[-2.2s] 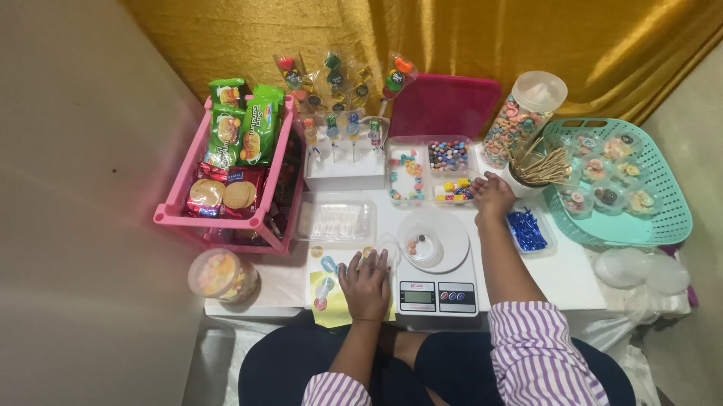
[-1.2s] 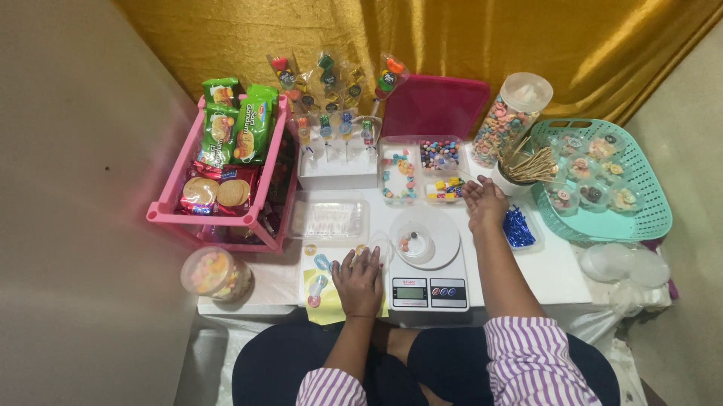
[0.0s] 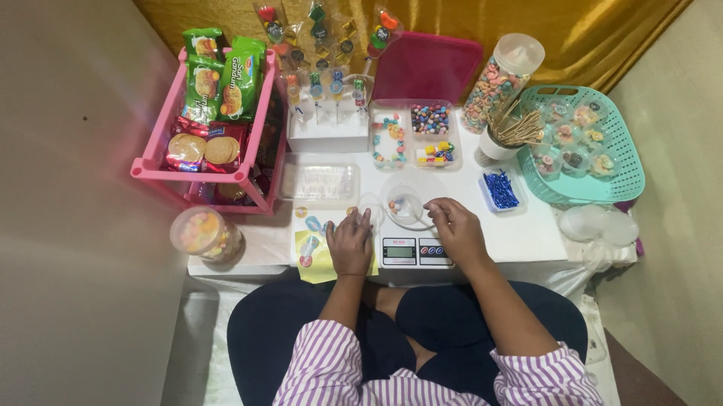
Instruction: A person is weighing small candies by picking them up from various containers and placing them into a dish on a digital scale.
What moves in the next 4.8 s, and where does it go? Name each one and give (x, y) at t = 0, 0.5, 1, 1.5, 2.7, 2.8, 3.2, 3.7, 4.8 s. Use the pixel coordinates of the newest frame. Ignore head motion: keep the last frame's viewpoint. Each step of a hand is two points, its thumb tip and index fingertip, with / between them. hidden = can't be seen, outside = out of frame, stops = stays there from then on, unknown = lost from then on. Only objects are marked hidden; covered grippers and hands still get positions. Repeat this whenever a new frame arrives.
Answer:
right hand: (434, 206)/(428, 207) (424, 209)/(421, 210) (428, 205)/(425, 205) (427, 196)/(420, 193) (423, 204)/(422, 205) (420, 209)/(419, 209) (420, 209)/(417, 210) (430, 202)/(425, 204) (423, 199)/(420, 201)

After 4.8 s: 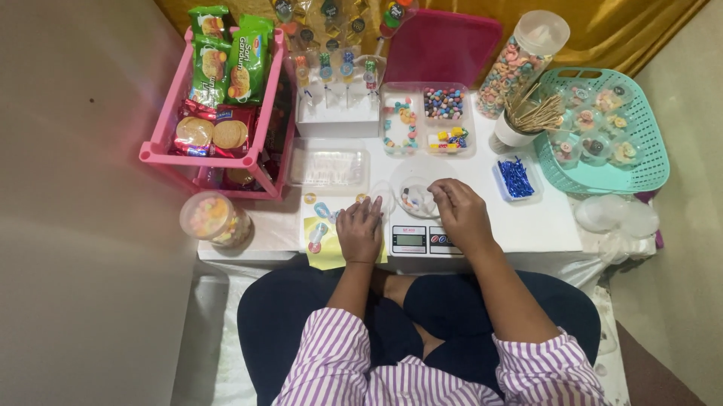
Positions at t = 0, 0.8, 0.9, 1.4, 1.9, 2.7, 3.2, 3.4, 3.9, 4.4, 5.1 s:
clear plastic spoon: (424, 194) (424, 190) (428, 190) (428, 190) (428, 190) (460, 98) (444, 86) (445, 91) (463, 81) (461, 89) (457, 95)
right hand: (436, 187)/(432, 188) (436, 184)/(431, 188) (440, 182)/(434, 187) (439, 185)/(437, 187) (442, 185)/(437, 189) (471, 104)/(468, 100) (448, 83)/(445, 82) (451, 94)/(449, 91) (471, 82)/(470, 81) (474, 90)/(469, 87) (470, 94)/(465, 92)

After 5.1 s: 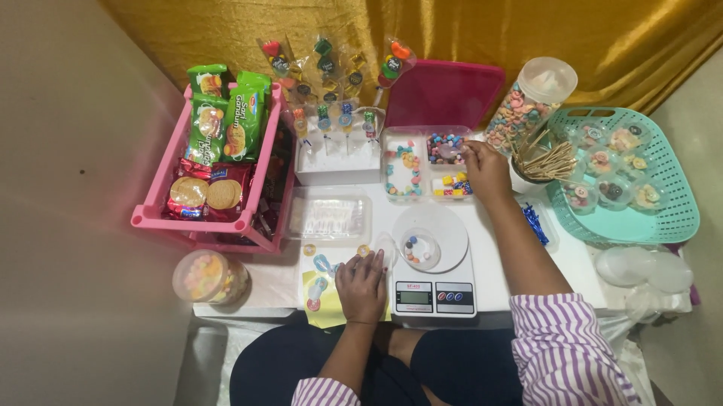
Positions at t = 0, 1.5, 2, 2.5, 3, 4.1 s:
clear plastic spoon: (454, 151) (463, 179) (465, 189) (472, 221) (455, 241) (426, 263)
right hand: (467, 151)/(462, 147) (500, 175)/(495, 171) (508, 182)/(499, 176) (516, 210)/(505, 206) (505, 239)/(494, 240) (438, 266)/(435, 263)

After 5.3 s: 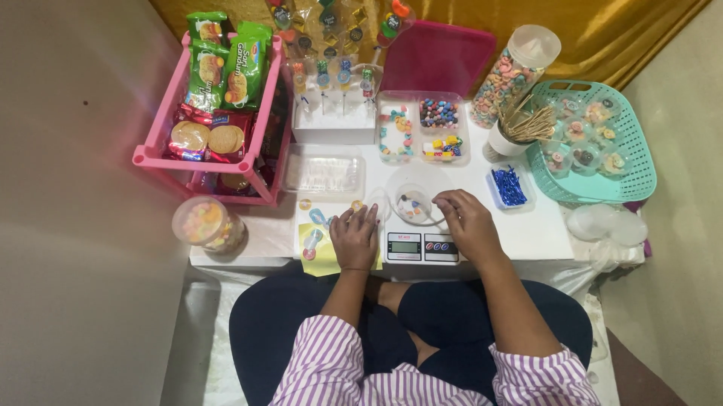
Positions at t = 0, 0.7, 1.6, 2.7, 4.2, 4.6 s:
clear plastic spoon: (427, 203) (448, 176) (437, 114) (453, 154) (420, 205) (423, 196)
right hand: (439, 199)/(435, 202) (473, 169)/(464, 172) (441, 122)/(442, 126) (494, 157)/(482, 156) (432, 203)/(428, 202) (434, 191)/(433, 192)

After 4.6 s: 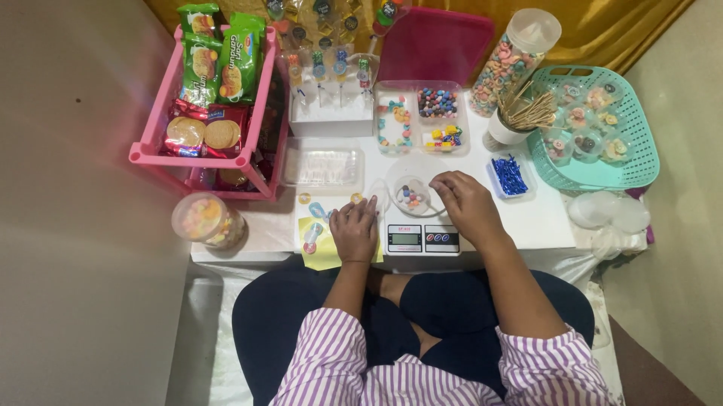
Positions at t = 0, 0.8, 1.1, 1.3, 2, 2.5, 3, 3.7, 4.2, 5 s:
clear plastic spoon: (424, 188) (464, 134) (460, 111) (459, 105) (452, 120) (452, 123) (452, 172) (426, 198) (423, 199) (412, 199)
left hand: (376, 212)/(378, 196) (377, 211)/(377, 194) (376, 210)/(378, 193) (377, 210)/(379, 193) (376, 209)/(378, 193) (377, 209)/(378, 192) (379, 210)/(373, 193) (380, 212)/(361, 189) (374, 213)/(365, 189) (374, 214)/(371, 193)
right hand: (435, 182)/(433, 184) (486, 132)/(480, 132) (473, 111)/(472, 110) (472, 103)/(470, 104) (481, 119)/(477, 116) (486, 123)/(478, 120) (496, 153)/(486, 152) (443, 202)/(438, 197) (439, 202)/(433, 200) (421, 197)/(417, 196)

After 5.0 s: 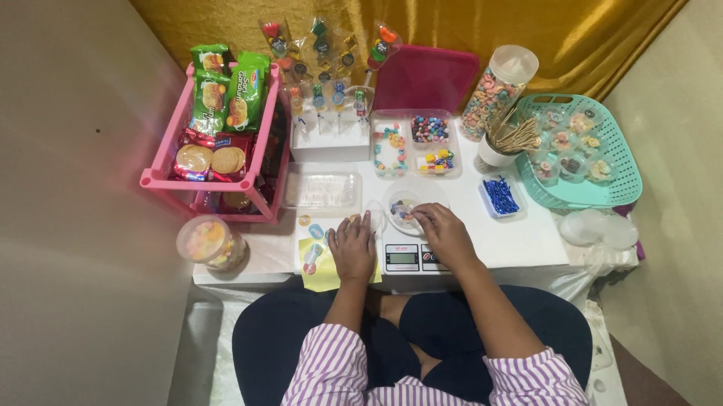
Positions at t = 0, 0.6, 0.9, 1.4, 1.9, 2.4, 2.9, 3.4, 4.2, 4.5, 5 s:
clear plastic spoon: (409, 215) (412, 215) (417, 208) (412, 206) (417, 207) (441, 189) (451, 131) (440, 140) (446, 156) (446, 171) (434, 194)
right hand: (417, 214)/(414, 213) (424, 211)/(419, 212) (431, 203)/(427, 203) (423, 201)/(421, 202) (430, 202)/(426, 205) (476, 174)/(466, 173) (462, 128)/(460, 129) (458, 139)/(453, 136) (478, 149)/(472, 146) (482, 163)/(475, 162) (465, 194)/(457, 195)

